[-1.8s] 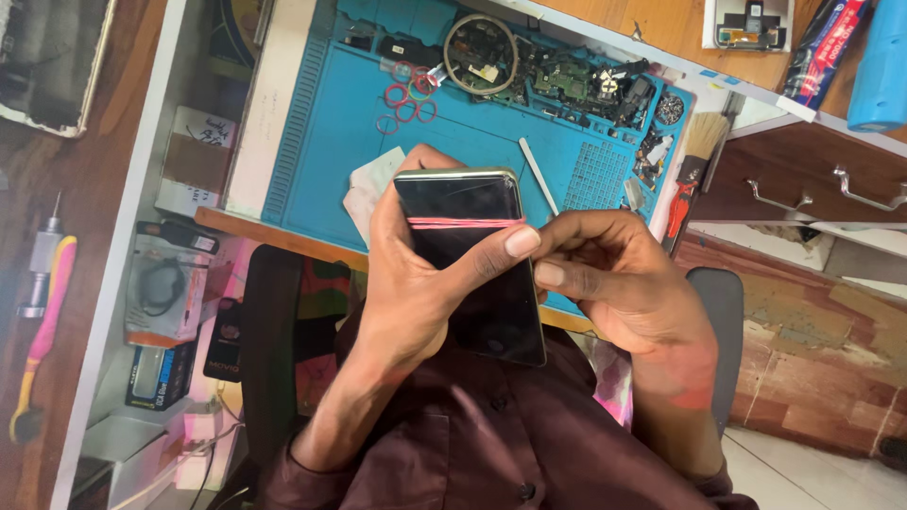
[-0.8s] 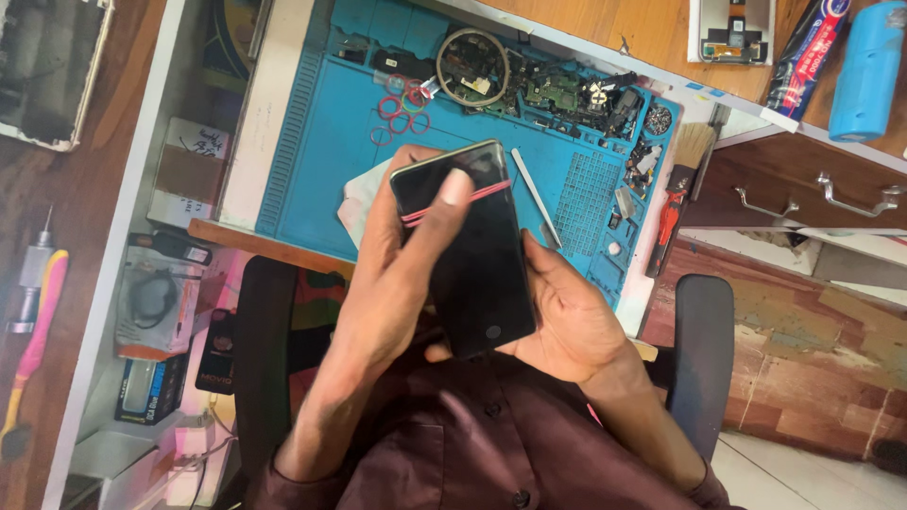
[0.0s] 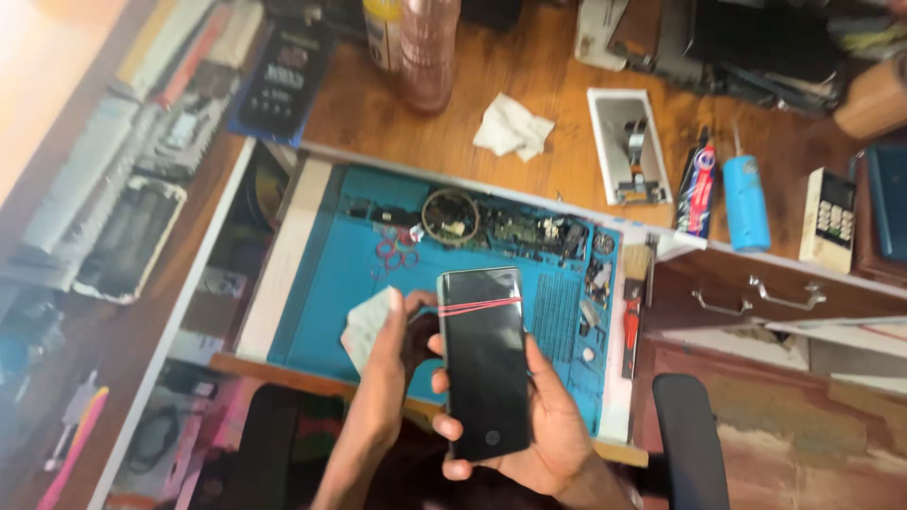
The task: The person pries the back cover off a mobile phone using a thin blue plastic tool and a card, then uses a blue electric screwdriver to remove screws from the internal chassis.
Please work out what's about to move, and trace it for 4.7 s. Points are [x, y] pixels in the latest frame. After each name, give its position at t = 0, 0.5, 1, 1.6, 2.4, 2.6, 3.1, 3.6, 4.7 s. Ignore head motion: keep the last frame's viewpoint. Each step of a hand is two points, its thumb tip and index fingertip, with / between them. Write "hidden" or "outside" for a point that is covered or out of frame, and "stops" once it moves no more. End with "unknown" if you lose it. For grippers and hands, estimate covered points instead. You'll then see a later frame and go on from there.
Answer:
green smartphone: [485, 363] [678, 254] [629, 228] [644, 178] [768, 92] [805, 61] [603, 201] [485, 341] [466, 322]
red rubber band: [479, 305] [698, 175] [637, 150] [701, 119] [840, 102] [894, 60] [655, 157] [485, 292] [463, 276]
left hand: [392, 297]/[445, 314] [450, 321]/[442, 324] [449, 324]/[435, 328] [439, 317]/[434, 323] [434, 314]/[434, 323] [432, 315]/[433, 320] [433, 317]/[435, 324] [478, 319]/[464, 269] [442, 297]/[452, 261]
right hand: [531, 338]/[441, 342] [733, 247]/[632, 192] [684, 216]/[593, 172] [715, 193]/[625, 129] [705, 117]/[852, 52] [755, 75]/[874, 34] [638, 217]/[617, 167] [486, 332]/[482, 307] [498, 323]/[493, 298]

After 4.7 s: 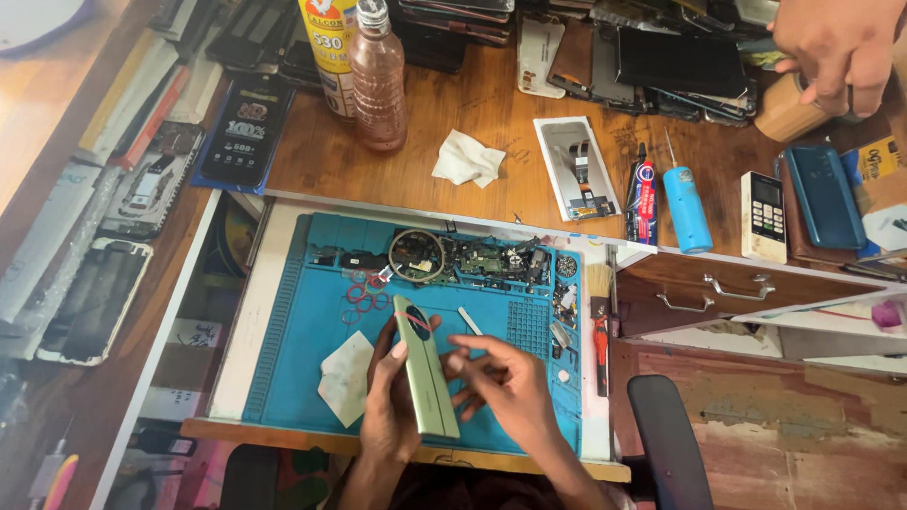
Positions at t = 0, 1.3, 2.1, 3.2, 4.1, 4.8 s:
green smartphone: [427, 368] [388, 398] [397, 395] [400, 404] [383, 397] [367, 383]
red rubber band: [418, 323] [376, 342] [399, 342] [414, 345] [431, 311] [414, 306]
left hand: [398, 347]/[407, 309] [316, 377]/[364, 309] [412, 425]/[389, 305] [417, 435]/[410, 315] [391, 412]/[365, 317] [317, 362]/[336, 313]
right hand: [458, 364]/[452, 340] [410, 298]/[393, 281] [426, 357]/[425, 357] [421, 354]/[424, 332] [437, 314]/[424, 299] [456, 316]/[454, 302]

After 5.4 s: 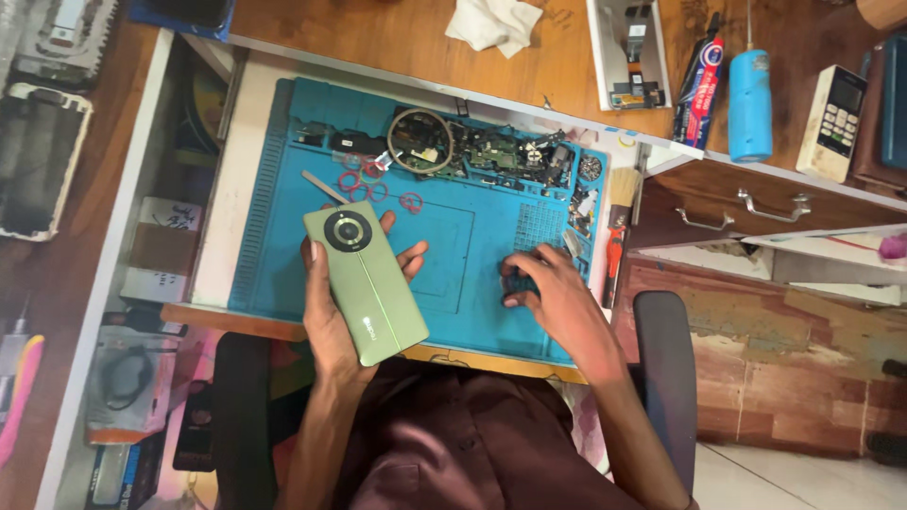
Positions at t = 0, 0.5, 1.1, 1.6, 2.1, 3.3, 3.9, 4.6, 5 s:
green smartphone: [366, 283] [392, 284] [422, 266] [447, 301] [427, 305] [449, 319] [445, 318] [450, 329] [452, 346]
small dark pry card: [516, 285] [516, 285] hidden hidden [519, 262] [512, 249] [495, 260] [494, 279] [495, 290]
left hand: [313, 246]/[355, 208] [334, 252]/[388, 213] [323, 251]/[379, 206] [453, 289]/[427, 216] [441, 266]/[409, 223] [464, 274]/[433, 228] [456, 270]/[430, 229] [483, 303]/[435, 252] [481, 319]/[433, 267]
right hand: [516, 298]/[508, 264] [518, 250]/[516, 226] [457, 334]/[456, 247] [485, 249]/[476, 212] [526, 265]/[527, 246] [521, 254]/[523, 228] [508, 268]/[510, 241] [505, 280]/[512, 264] [508, 287]/[508, 272]

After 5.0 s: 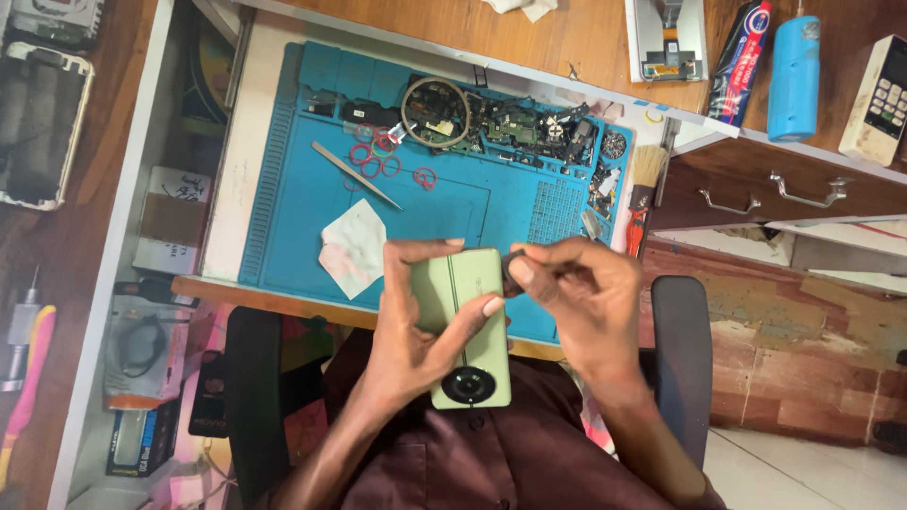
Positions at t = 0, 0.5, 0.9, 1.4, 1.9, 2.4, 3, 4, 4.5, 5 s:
green smartphone: [462, 329] [478, 353] [461, 349] [469, 360] [477, 359] [480, 363] [482, 364] [486, 373] [489, 367] [469, 362]
small dark pry card: [510, 273] [521, 298] [506, 297] [508, 309] [515, 308] [515, 316] [519, 316] [524, 312] [526, 305] [562, 282]
left hand: [493, 302]/[446, 247] [503, 332]/[459, 281] [493, 332]/[444, 277] [497, 334]/[460, 271] [496, 332]/[497, 281] [492, 340]/[492, 289] [496, 341]/[498, 288] [507, 347]/[514, 295] [505, 344]/[516, 294] [494, 314]/[490, 280]
right hand: [522, 270]/[523, 255] [529, 295]/[529, 280] [514, 307]/[518, 292] [517, 305]/[518, 290] [524, 314]/[529, 300] [527, 319]/[530, 302] [530, 322]/[532, 301] [543, 320]/[540, 302] [545, 316]/[541, 295] [568, 301]/[568, 259]

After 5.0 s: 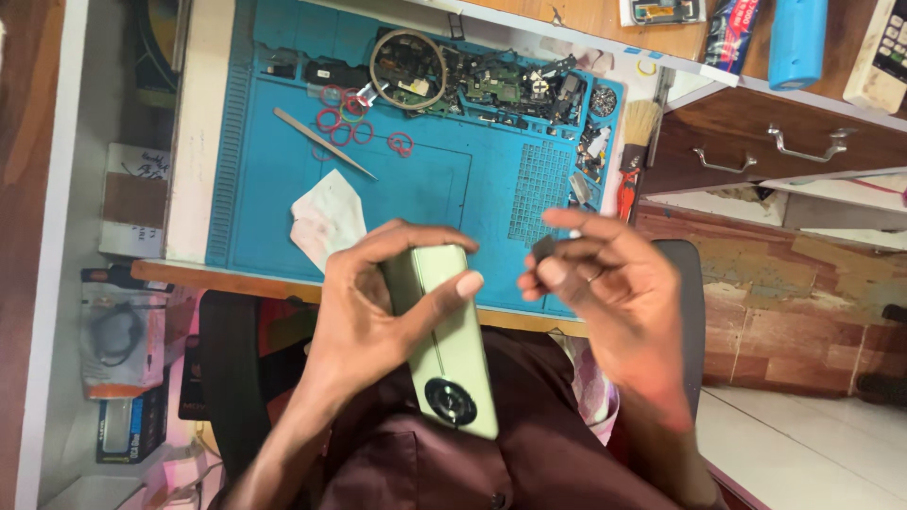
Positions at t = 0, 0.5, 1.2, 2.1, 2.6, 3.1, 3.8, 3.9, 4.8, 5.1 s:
green smartphone: [445, 340] [436, 342] [447, 342] [449, 344] [450, 343] [453, 347] [448, 350] [447, 350] [465, 370] [463, 362]
small dark pry card: [544, 251] [582, 186] hidden hidden hidden hidden hidden hidden hidden hidden
thin grey pry blade: [581, 188] [583, 190] [584, 191] [490, 274] [489, 276] [495, 272] [493, 284] [492, 285] [506, 294] [500, 284]
left hand: [470, 288]/[466, 252] [454, 290]/[446, 259] [483, 310]/[467, 254] [458, 296]/[467, 253] [465, 295]/[468, 251] [467, 303]/[471, 259] [469, 320]/[482, 254] [469, 317]/[484, 256] [488, 340]/[521, 254] [502, 321]/[462, 240]
right hand: [551, 271]/[550, 226] [593, 186]/[594, 164] [591, 197]/[592, 183] [507, 293]/[503, 262] [496, 293]/[506, 271] [503, 285]/[496, 272] [504, 311]/[507, 290] [505, 311]/[506, 291] [526, 302]/[529, 273] [523, 297]/[522, 266]

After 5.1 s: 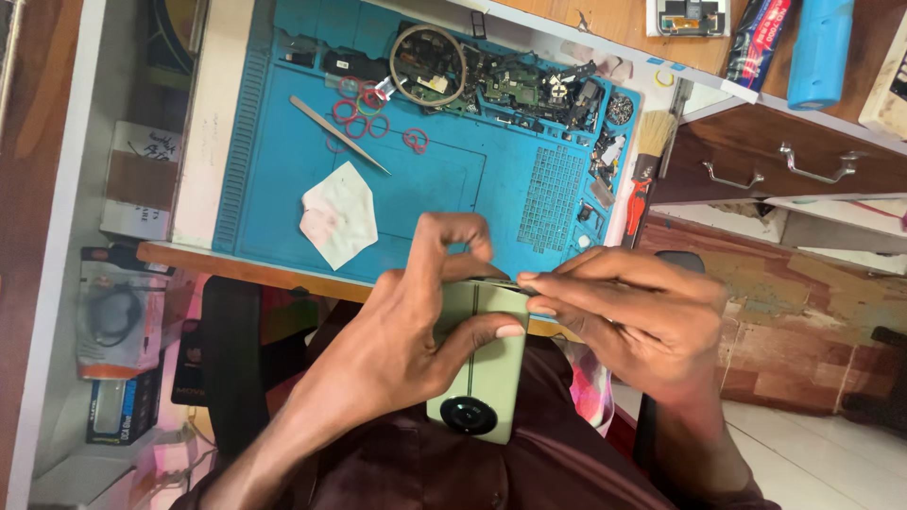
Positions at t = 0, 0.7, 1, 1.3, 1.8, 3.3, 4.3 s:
thin grey pry blade: [519, 285] [518, 262] [514, 260] [513, 266] [509, 264] [504, 271] [527, 282]
left hand: [520, 322]/[484, 239] [509, 315]/[487, 266] [503, 315]/[481, 259] [494, 361]/[471, 268] [492, 345]/[477, 245] [503, 350]/[444, 264] [463, 343]/[464, 270]
right hand: [540, 299]/[542, 268] [544, 265]/[526, 243] [542, 263]/[521, 245] [526, 276]/[518, 249] [527, 273]/[524, 249] [517, 277]/[507, 254] [540, 291]/[531, 264]

